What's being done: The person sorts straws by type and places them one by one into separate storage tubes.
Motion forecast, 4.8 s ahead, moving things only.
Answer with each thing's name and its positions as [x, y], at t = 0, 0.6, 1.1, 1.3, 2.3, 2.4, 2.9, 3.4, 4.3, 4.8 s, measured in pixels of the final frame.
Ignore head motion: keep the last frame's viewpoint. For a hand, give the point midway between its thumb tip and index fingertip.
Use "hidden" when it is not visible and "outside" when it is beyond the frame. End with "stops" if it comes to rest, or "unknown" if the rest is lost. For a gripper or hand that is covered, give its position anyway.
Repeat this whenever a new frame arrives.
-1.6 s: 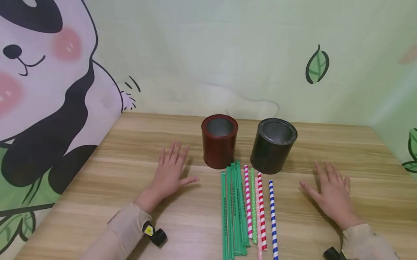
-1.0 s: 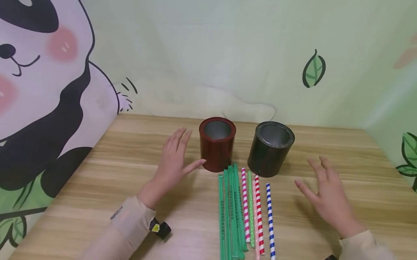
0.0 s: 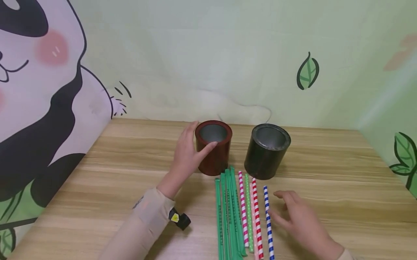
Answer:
blue and white striped straw: [268, 223] [268, 223] [270, 223] [272, 223] [280, 207] [280, 199] [271, 146] [258, 100] [214, 126] [210, 131]
right hand: [264, 196] [259, 206] [260, 208] [261, 209] [269, 193] [269, 187] [263, 143] [250, 104] [212, 123] [207, 132]

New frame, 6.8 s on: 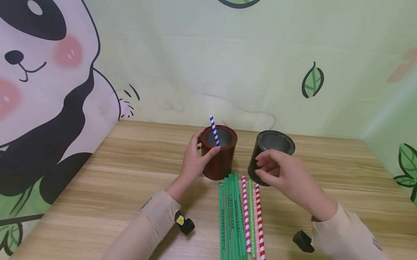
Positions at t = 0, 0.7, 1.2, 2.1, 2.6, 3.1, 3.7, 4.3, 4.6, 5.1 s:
red and white striped straw: [259, 222] [259, 222] [259, 222] [265, 221] [269, 221] [272, 215] [275, 197] [269, 154] [260, 127] [251, 101]
right hand: [251, 165] [254, 189] [253, 199] [252, 198] [255, 195] [258, 190] [262, 172] [259, 134] [255, 112] [247, 91]

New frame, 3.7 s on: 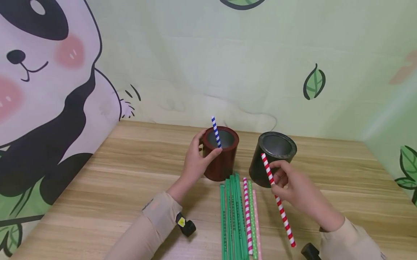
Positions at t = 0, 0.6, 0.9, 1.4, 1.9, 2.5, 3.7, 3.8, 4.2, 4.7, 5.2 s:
red and white striped straw: [278, 199] [272, 155] [263, 128] [253, 102] [234, 114] [221, 133] [214, 133] stops
right hand: [264, 173] [261, 135] [258, 114] [249, 92] [233, 103] [217, 121] [211, 131] [211, 132] [213, 129] [225, 120] [238, 137]

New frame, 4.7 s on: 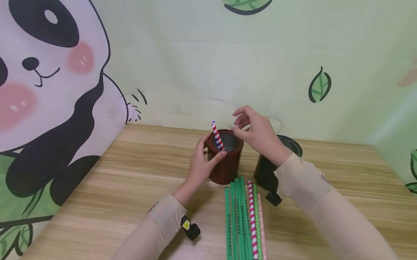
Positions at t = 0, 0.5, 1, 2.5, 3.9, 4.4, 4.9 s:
pink dotted straw: [262, 232] [262, 232] [262, 232] [263, 233] [275, 229] [282, 214] [280, 173]
right hand: [230, 123] [242, 140] [251, 166] [255, 204] [259, 200] [266, 184] [268, 146]

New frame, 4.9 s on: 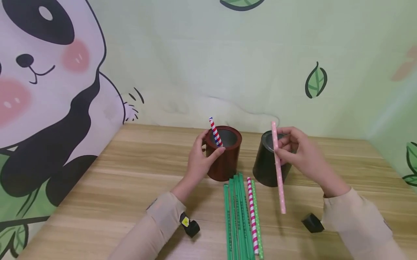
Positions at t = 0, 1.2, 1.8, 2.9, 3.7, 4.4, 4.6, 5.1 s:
pink dotted straw: [278, 168] [242, 111] [227, 132] [217, 134] stops
right hand: [266, 141] [241, 97] [221, 116] [215, 128] [234, 128] [246, 145] [247, 152] [251, 170]

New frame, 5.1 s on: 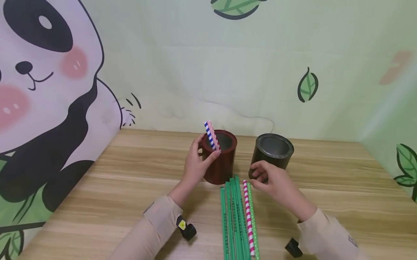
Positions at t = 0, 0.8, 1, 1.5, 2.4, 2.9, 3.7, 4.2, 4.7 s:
light green dotted straw: [253, 220] [253, 220] [253, 220] [257, 219] [263, 218] [265, 212] [267, 163] [258, 129] [243, 108]
right hand: [246, 172] [246, 191] [245, 193] [245, 192] [247, 191] [252, 185] [260, 142] [253, 112] [242, 96]

